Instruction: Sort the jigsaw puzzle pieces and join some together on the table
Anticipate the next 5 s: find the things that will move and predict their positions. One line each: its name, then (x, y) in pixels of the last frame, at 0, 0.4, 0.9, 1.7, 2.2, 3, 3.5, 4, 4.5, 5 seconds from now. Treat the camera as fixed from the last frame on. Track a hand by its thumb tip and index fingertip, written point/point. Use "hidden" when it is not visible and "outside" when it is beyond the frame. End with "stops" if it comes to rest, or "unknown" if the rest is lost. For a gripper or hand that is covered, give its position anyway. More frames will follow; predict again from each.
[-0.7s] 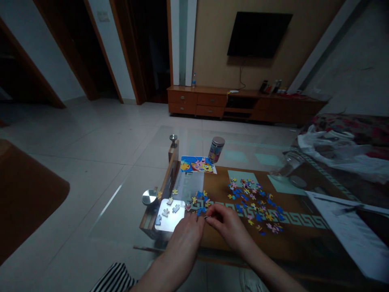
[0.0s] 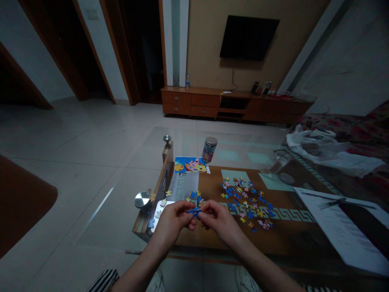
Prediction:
left hand: (196, 215)/(196, 207) (197, 218)/(196, 211) (200, 217)/(197, 212) (199, 217)/(195, 211) (196, 204)/(193, 207) (197, 208)/(192, 209) (203, 216)/(197, 209) (201, 216)/(194, 212) stops

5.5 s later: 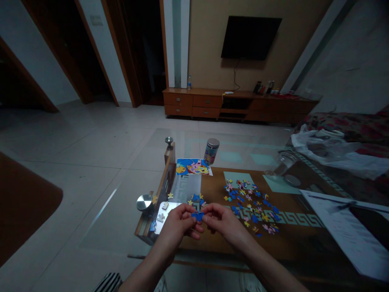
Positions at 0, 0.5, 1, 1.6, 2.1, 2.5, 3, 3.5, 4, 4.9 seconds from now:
right hand: (200, 218)/(202, 215) (200, 218)/(202, 216) (204, 218)/(203, 217) (202, 215)/(202, 218) (202, 212)/(205, 212) (199, 211)/(205, 214) (199, 214)/(204, 217) (199, 214)/(202, 220) (197, 218)/(201, 224) (202, 217)/(205, 216)

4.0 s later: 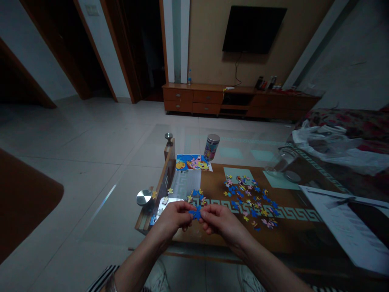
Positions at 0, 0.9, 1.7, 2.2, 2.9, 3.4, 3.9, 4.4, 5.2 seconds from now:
blue jigsaw piece: (193, 213) (194, 210) (194, 213) (200, 222) (192, 226) (181, 235) (180, 235) stops
blue jigsaw piece: (198, 214) (201, 212) (199, 214) (205, 223) (196, 227) (186, 234) (186, 234) (185, 233) (182, 234)
small multicolored jigsaw piece: hidden hidden hidden hidden hidden (169, 204) (176, 216) (185, 227) (188, 221)
left hand: (198, 215)/(197, 213) (198, 212)/(194, 208) (202, 216)/(193, 211) (207, 226)/(199, 219) (187, 221)/(184, 213) (193, 270)/(199, 259) (201, 291)/(202, 253) (195, 287)/(200, 252) (173, 239)/(180, 234)
right hand: (197, 212)/(200, 218) (201, 212)/(205, 211) (202, 215)/(201, 217) (209, 227)/(207, 226) (196, 226)/(197, 227) (175, 210)/(168, 208) (179, 216)/(176, 217) (189, 224)/(184, 228) (194, 228)/(188, 227)

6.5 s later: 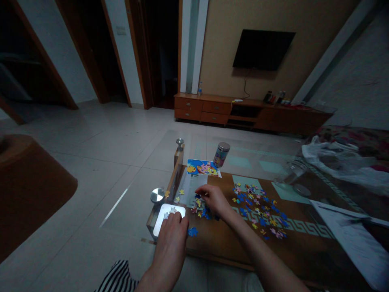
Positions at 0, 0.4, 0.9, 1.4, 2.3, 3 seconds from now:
left hand: (181, 230)/(187, 229) (178, 228)/(186, 226) (176, 206)/(177, 193) (195, 213)/(192, 196) (193, 215)/(196, 205) (235, 259)/(225, 253)
right hand: (204, 195)/(196, 194) (205, 201)/(201, 200) (219, 200)/(215, 190) (198, 209)/(198, 195) (251, 213)/(237, 201) (218, 215)/(211, 217)

